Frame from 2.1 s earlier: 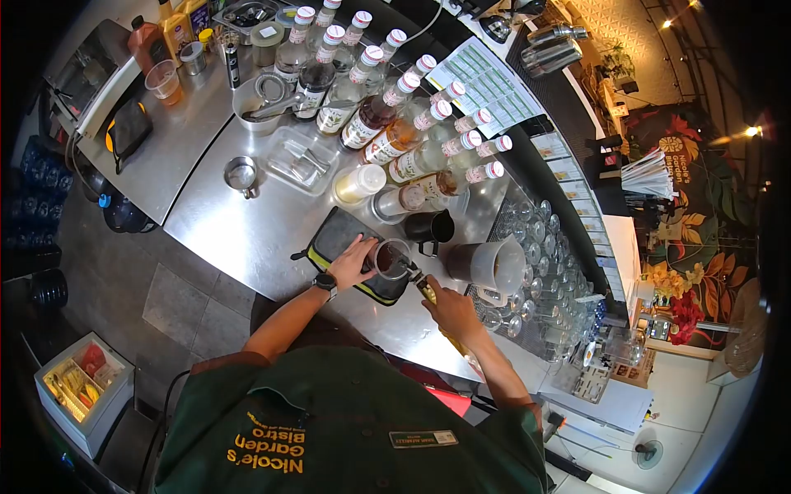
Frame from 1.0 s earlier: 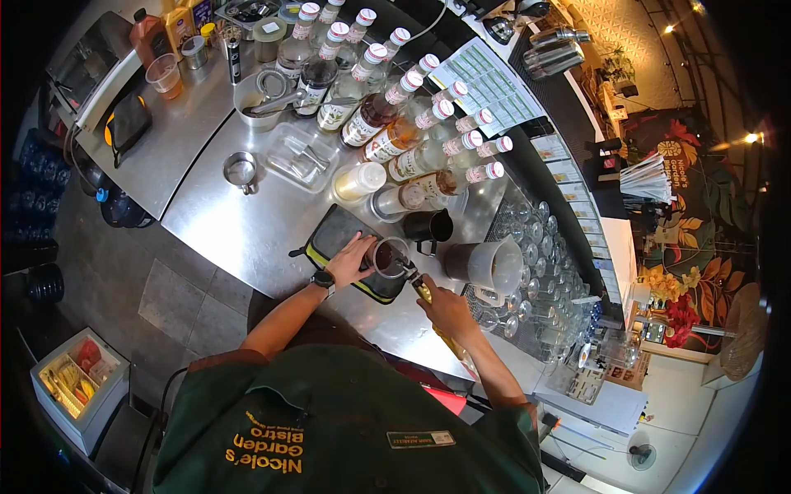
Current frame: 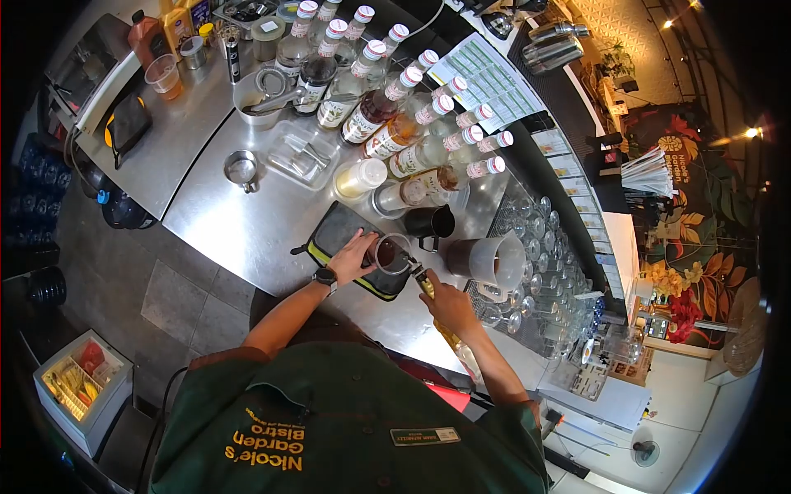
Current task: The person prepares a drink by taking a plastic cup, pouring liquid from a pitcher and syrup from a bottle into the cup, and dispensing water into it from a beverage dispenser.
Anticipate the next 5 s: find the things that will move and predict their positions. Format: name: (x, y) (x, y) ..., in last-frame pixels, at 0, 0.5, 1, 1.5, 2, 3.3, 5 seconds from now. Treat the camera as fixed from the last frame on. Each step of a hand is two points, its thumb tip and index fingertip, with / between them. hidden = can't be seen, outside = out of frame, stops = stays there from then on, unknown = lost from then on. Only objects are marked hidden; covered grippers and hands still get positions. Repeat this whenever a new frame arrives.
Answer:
clear plastic cup: (391, 254) (390, 254) (399, 242) (473, 181) (398, 225) (381, 298) hidden
glass syrup bottle with metal pourer: (447, 321) (431, 334) (429, 309) (529, 211) (485, 187) (507, 217) hidden
left hand: (374, 265)/(377, 233) (377, 269)/(376, 233) (401, 260)/(398, 225) (470, 218)/(488, 155) (396, 256)/(408, 209) (381, 326)/(377, 268) unknown
right hand: (420, 296)/(429, 272) (408, 298)/(421, 272) (426, 287)/(445, 268) (573, 199)/(584, 196) (507, 169)/(524, 169) (366, 326)/(383, 272) unknown

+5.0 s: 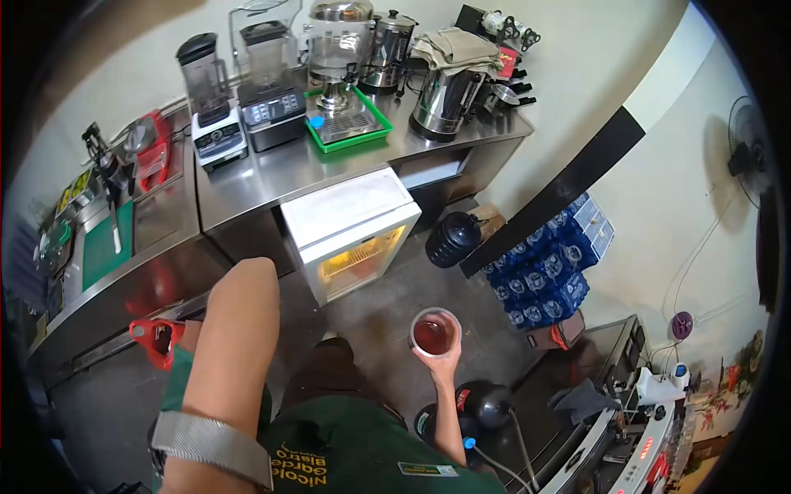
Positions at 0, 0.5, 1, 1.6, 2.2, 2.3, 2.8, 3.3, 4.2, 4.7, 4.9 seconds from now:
clear plastic cup: hidden hidden (388, 114) (345, 106) (343, 107) (344, 106) (348, 106) (377, 78) (334, 139) (363, 119) (360, 116)

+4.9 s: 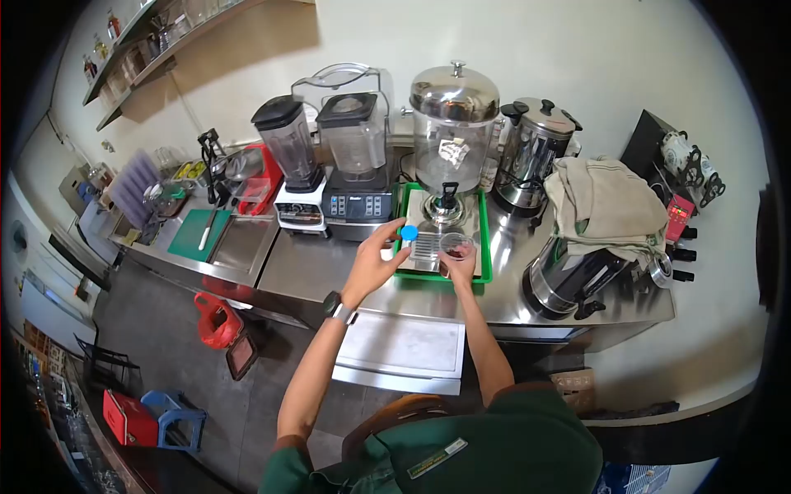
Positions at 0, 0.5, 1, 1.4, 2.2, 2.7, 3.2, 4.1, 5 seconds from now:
clear plastic cup: (454, 252) (450, 247) (452, 240) (454, 235) (302, 348) (203, 475) (145, 477) (110, 485) outside
left hand: (409, 252)/(404, 219) (459, 220)/(456, 188) (455, 214)/(452, 198) (456, 207)/(456, 176) (276, 387)/(257, 357) (217, 487)/(185, 456) (152, 480)/(141, 468) (113, 486)/(109, 484) (112, 490)/outside
right hand: (438, 252)/(462, 242) (435, 240)/(449, 222) (433, 237)/(448, 219) (437, 237)/(456, 216) (305, 376)/(287, 331) (217, 489)/(191, 468) (151, 485)/(138, 477) (115, 490)/(108, 487) unknown

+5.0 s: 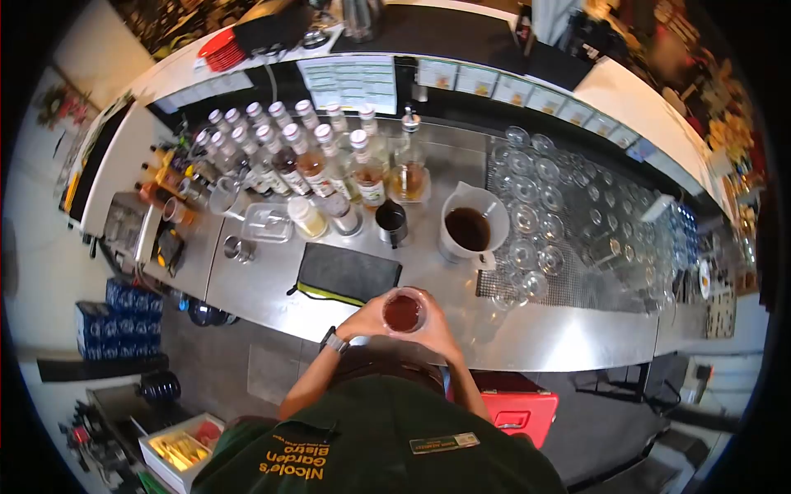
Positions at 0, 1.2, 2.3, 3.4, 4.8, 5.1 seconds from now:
clear plastic cup: (403, 312) (412, 279) (346, 266) (273, 259) hidden hidden
folded grey cloth with yellow-green edge: (349, 274) (343, 274) (336, 275) (326, 287) hidden hidden
left hand: (405, 334)/(413, 296) (377, 316)/(371, 275) (350, 304)/(340, 271) (316, 339)/(318, 326) outside unknown
right hand: (392, 333)/(404, 293) (391, 292)/(419, 265) (328, 278)/(349, 248) (259, 271)/(285, 245) outside outside

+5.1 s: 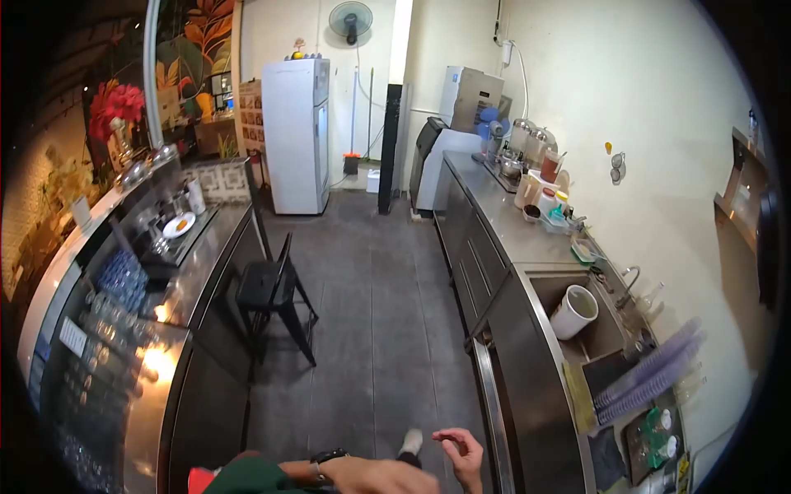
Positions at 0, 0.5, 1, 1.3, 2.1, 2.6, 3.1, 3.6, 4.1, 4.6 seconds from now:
left hand: outside (401, 215)/(394, 202) (326, 151)/(325, 151) (299, 156)/(298, 160) (217, 139)/(216, 142) (196, 137)/(195, 141) (180, 139)/(179, 143) (174, 142)/(173, 146) (171, 133)/(171, 135) (180, 129)/(181, 130)
right hand: (442, 443)/(443, 433) (390, 221)/(387, 220) (338, 169)/(337, 169) (310, 154)/(309, 154) (223, 144)/(222, 145) (194, 136)/(193, 138) (181, 138)/(180, 139) (175, 137)/(175, 138) (175, 136)/(175, 137) (183, 132)/(183, 132)

